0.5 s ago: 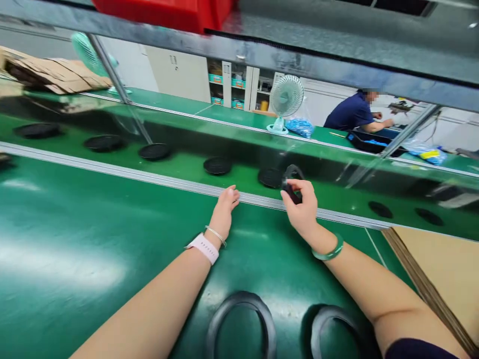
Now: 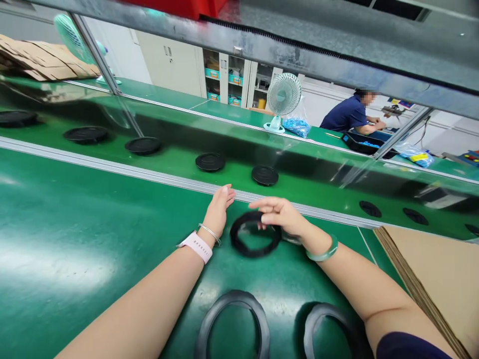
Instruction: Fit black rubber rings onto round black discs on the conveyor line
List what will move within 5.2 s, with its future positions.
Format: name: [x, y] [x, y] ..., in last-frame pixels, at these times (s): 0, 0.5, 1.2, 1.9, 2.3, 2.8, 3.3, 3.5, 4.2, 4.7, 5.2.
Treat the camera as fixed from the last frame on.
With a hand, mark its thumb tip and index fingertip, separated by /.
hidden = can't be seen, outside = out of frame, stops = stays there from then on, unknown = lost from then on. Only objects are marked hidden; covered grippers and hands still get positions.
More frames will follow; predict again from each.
black rubber ring: [255, 234] [245, 228] [277, 218] [277, 210] [274, 205] [267, 203] stops
round black disc: hidden hidden hidden hidden [317, 188] [280, 195] [268, 202] stops
left hand: [224, 187]/[231, 186] [221, 187]/[228, 184] [255, 209]/[258, 207] [263, 221]/[252, 207] [262, 221]/[247, 206] [259, 220]/[245, 204] [257, 221]/[247, 199] stops
right hand: [261, 218]/[249, 204] [252, 247]/[241, 239] [265, 194]/[262, 201] [355, 196]/[358, 197] [309, 188]/[311, 189] [271, 189]/[271, 189] [256, 205]/[255, 205] [258, 206]/[254, 205] [258, 206]/[255, 206] [253, 206]/[255, 205] [253, 206]/[251, 198]

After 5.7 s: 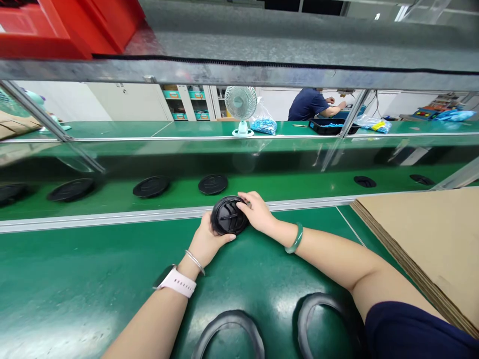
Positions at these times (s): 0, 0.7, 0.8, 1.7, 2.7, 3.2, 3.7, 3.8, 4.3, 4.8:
black rubber ring: [230, 216] [226, 223] [227, 224] [276, 181] [271, 182] [261, 181] stops
black rubber ring: [228, 341] [228, 341] [228, 341] [247, 330] [257, 244] [242, 215] [243, 215] [243, 217] [229, 222] [233, 216]
round black disc: [230, 216] [226, 222] [227, 224] [276, 181] [271, 182] [261, 181] stops
round black disc: [364, 182] [364, 182] [364, 182] [364, 182] [364, 182] [364, 182] [339, 178] [335, 178] [280, 172] [232, 216]
left hand: [235, 236]/[220, 214] [227, 222]/[222, 212] [228, 222]/[222, 213] [247, 321]/[262, 309] [256, 286]/[260, 253] [230, 221]/[232, 223] [238, 230]/[231, 221] [239, 233]/[232, 223] [238, 236]/[232, 225] [238, 234]/[226, 211]
right hand: [238, 204]/[236, 196] [228, 224]/[231, 207] [228, 224]/[230, 208] [255, 196]/[256, 182] [258, 193]/[258, 180] [335, 175]/[334, 173] unknown

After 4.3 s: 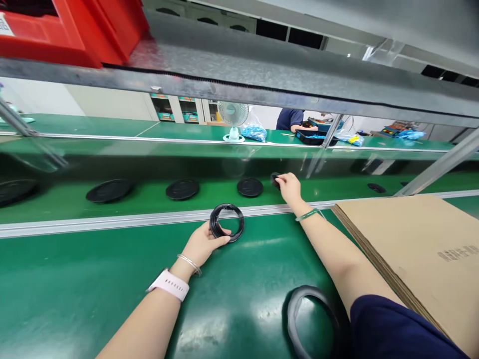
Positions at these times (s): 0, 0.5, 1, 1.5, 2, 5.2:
round black disc: [276, 179] [230, 218] [231, 218] [230, 219] [228, 218] hidden
left hand: [232, 238]/[225, 228] [231, 237]/[219, 215] [232, 238]/[219, 216] [231, 237]/[216, 218] [230, 236]/[215, 216] unknown
right hand: [279, 180]/[278, 179] [225, 221]/[224, 219] [226, 223]/[226, 223] [224, 223]/[224, 221] [224, 219]/[220, 211] unknown

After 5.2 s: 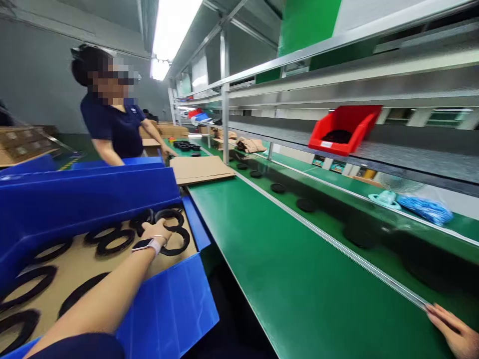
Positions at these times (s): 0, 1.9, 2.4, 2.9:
bunch of black rubber rings: [162, 228] [317, 278] stops

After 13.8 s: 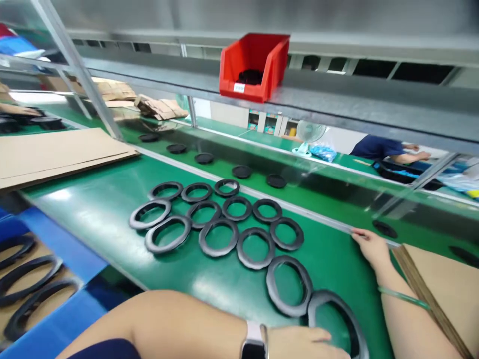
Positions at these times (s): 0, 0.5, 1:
black rubber ring: [337, 329] [337, 307] [337, 282]
right hand: [353, 234]/[351, 233] [335, 217]/[331, 217] [379, 230]/[379, 222]

